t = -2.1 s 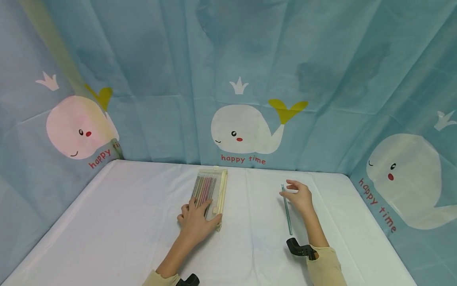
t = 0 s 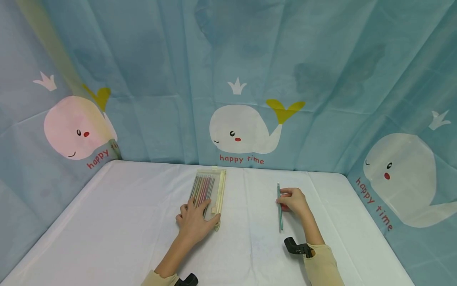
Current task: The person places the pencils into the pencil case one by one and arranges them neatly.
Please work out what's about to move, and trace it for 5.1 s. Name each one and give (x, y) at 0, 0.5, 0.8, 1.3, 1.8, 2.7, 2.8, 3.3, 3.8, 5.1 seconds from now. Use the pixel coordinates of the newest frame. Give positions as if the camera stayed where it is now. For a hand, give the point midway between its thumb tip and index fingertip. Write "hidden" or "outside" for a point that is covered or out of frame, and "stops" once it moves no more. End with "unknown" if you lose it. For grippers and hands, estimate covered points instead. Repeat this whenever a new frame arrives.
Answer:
teal pencil: (280, 208) (277, 207) (275, 206) (270, 206) (264, 206) (255, 207) (255, 207) (247, 206) (241, 204) (225, 202)
right hand: (275, 198) (272, 196) (270, 195) (265, 194) (259, 194) (250, 195) (249, 195) (242, 194) (235, 192) (219, 188)

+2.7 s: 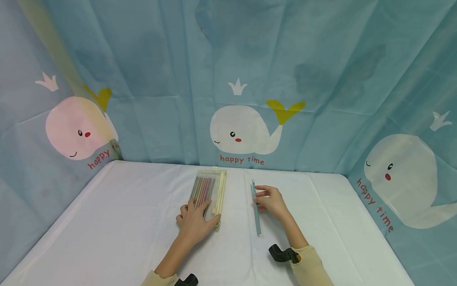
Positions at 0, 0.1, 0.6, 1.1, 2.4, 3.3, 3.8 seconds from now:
teal pencil: (256, 207) (255, 207) (247, 207) (241, 205) (225, 203) hidden hidden
right hand: (250, 195) (249, 195) (242, 195) (235, 193) (219, 188) stops

